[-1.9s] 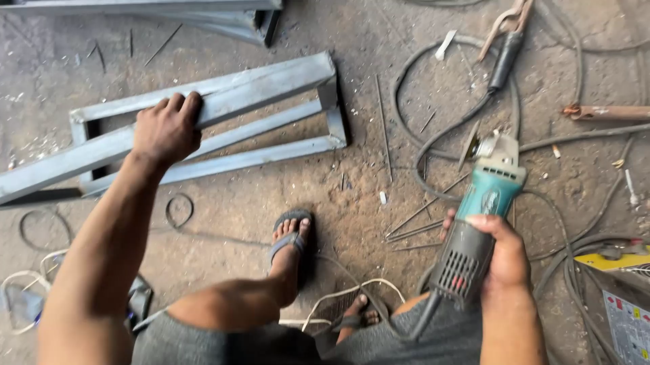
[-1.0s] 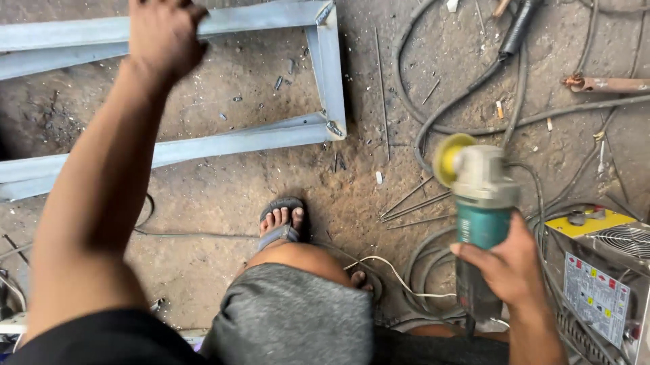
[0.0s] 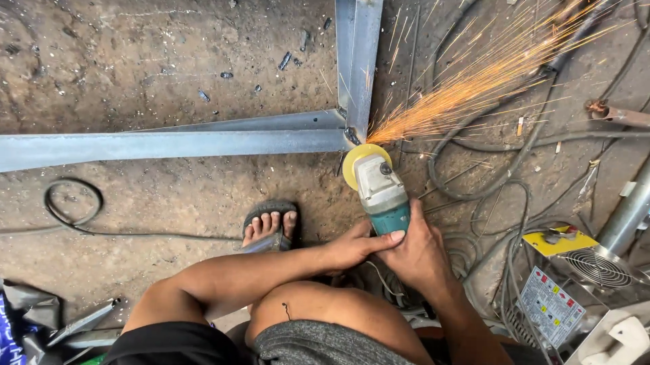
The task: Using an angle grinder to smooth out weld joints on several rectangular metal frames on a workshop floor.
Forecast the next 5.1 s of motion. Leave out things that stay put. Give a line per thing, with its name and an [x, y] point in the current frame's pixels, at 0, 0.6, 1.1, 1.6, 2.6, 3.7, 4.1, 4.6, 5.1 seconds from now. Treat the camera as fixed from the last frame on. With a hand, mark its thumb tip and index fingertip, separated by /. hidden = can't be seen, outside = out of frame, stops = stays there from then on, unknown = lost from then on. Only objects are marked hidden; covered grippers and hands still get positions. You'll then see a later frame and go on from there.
teal angle grinder with yellow disc: [383, 199] [374, 195] [379, 194] [363, 204] [357, 203] [350, 200] [347, 212] [361, 177] [413, 191]
left hand: [406, 234]/[412, 225] [401, 234]/[408, 220] [398, 231]/[404, 215] [391, 242]/[393, 237] [382, 239]/[393, 230] [372, 235]/[371, 234] [370, 246]/[370, 247] [361, 221]/[369, 205] outside/[195, 330]
right hand: [380, 243]/[397, 207] [378, 237]/[398, 194] [381, 227]/[399, 192] [387, 232]/[386, 194] [380, 238]/[378, 193] [359, 231]/[373, 193] [352, 237]/[372, 199] [306, 216]/[323, 163] [381, 225]/[387, 195]

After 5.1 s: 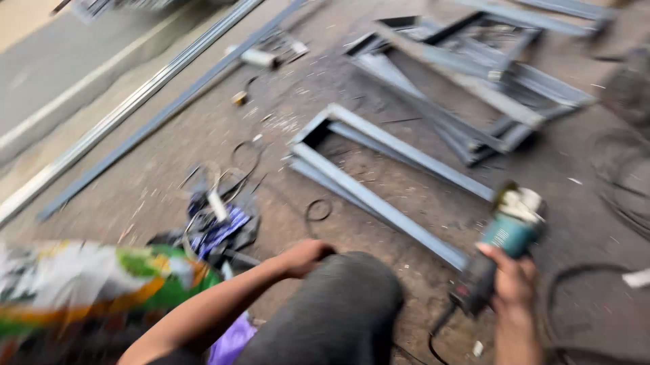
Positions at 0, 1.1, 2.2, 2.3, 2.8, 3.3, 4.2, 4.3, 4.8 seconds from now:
teal angle grinder with yellow disc: [505, 241] [522, 291] [487, 291] [485, 291] [496, 290] [484, 283] [485, 278] [494, 280] [478, 280]
rectangular welded steel frame: [374, 203] [347, 185] [375, 200] [374, 202] [377, 198] [377, 199] [378, 196] stops
left hand: [325, 266]/[337, 260] [378, 195]/[365, 197] [369, 215]/[368, 199] stops
right hand: [481, 248]/[490, 247] [481, 287]/[515, 301] [474, 312]/[511, 300] [471, 314]/[513, 298] [476, 313]/[521, 298] [472, 303]/[513, 287] [474, 300]/[510, 281] [480, 304]/[519, 282] [463, 297]/[505, 287]

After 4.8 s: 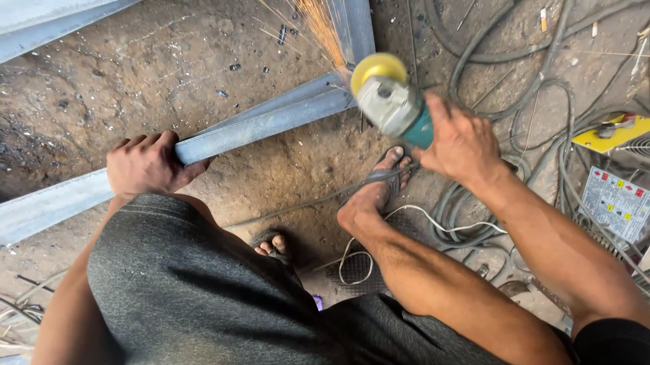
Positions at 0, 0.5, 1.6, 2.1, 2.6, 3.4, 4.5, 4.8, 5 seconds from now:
teal angle grinder with yellow disc: [397, 109] [403, 101] [399, 97] [415, 88] [416, 81] [416, 114] [400, 109] stops
rectangular welded steel frame: [189, 150] [188, 149] [187, 150] [202, 138] stops
right hand: [403, 148]/[430, 91] [414, 141]/[436, 81] [413, 137]/[435, 79] [438, 129]/[448, 73] [432, 126]/[437, 75] [435, 157]/[445, 125] [431, 134]/[433, 112] [435, 145]/[436, 118] [436, 140]/[436, 116]

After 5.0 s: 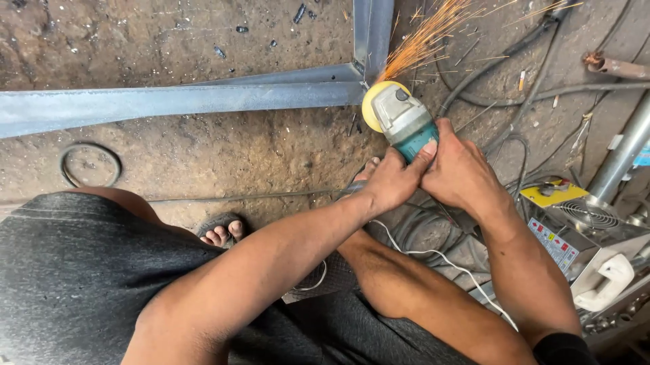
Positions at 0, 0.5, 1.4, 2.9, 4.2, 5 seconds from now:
teal angle grinder with yellow disc: [404, 122] [401, 117] [414, 119] [425, 136] [413, 134] [412, 125]
left hand: [438, 139]/[407, 158] [433, 139]/[407, 156] [449, 140]/[419, 157] [478, 157]/[429, 151] [458, 163]/[414, 151] [467, 158]/[434, 141]
right hand: [429, 153]/[432, 133] [426, 148]/[431, 130] [436, 152]/[440, 135] [431, 182]/[444, 135] [414, 187]/[431, 149] [422, 177]/[441, 137]

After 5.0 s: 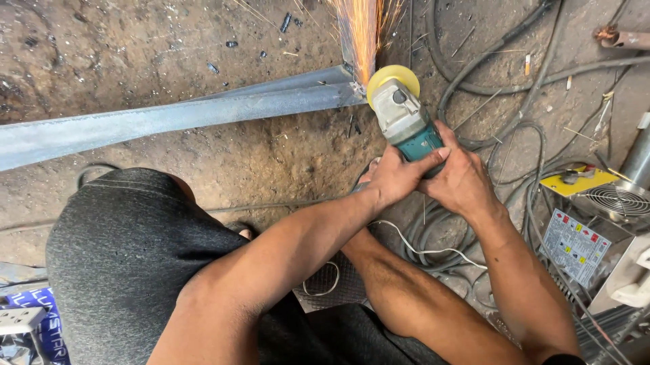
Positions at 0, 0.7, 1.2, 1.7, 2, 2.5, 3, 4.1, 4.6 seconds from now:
teal angle grinder with yellow disc: [403, 118] [402, 117] [402, 117] [405, 112] [405, 114] [404, 118] [400, 118] [399, 115] [415, 135]
left hand: [461, 145]/[428, 131] [460, 140]/[424, 129] [454, 139]/[419, 129] [455, 138]/[419, 124] [457, 137]/[421, 123] [452, 142]/[417, 127] [447, 143]/[414, 132] [446, 135]/[412, 129] [455, 155]/[412, 162]
right hand: [420, 169]/[436, 126] [424, 166]/[435, 121] [426, 165]/[436, 121] [420, 166]/[433, 122] [422, 166]/[435, 122] [420, 169]/[434, 123] [423, 166]/[431, 125] [427, 157]/[430, 120] [427, 189]/[431, 145]

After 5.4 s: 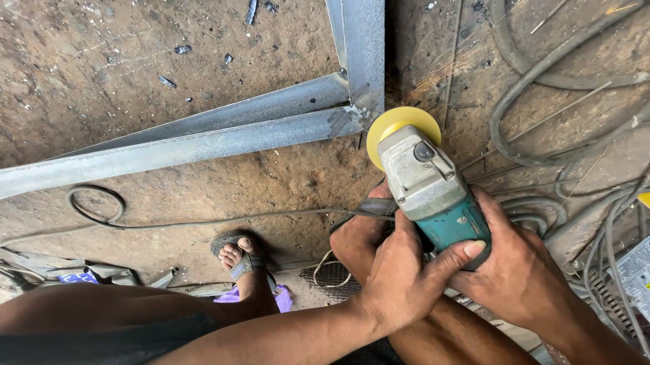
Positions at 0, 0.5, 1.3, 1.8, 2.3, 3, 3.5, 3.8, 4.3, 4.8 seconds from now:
teal angle grinder with yellow disc: [429, 189] [420, 187] [417, 183] [413, 174] [427, 149] [410, 160] [406, 159] [404, 166] [426, 157] [426, 168]
left hand: [472, 248]/[426, 207] [461, 245]/[420, 205] [452, 242]/[411, 209] [448, 240]/[418, 207] [439, 220]/[423, 184] [421, 224]/[409, 191] [419, 227]/[410, 189] [420, 231]/[414, 189] [435, 231]/[424, 186] [447, 236]/[427, 215]
right hand: [447, 268]/[468, 184] [440, 268]/[460, 183] [435, 265]/[454, 194] [432, 261]/[457, 190] [464, 210]/[481, 161] [447, 223]/[454, 178] [440, 224]/[452, 178] [435, 226]/[449, 180] [456, 218]/[481, 175] [450, 225]/[470, 175]

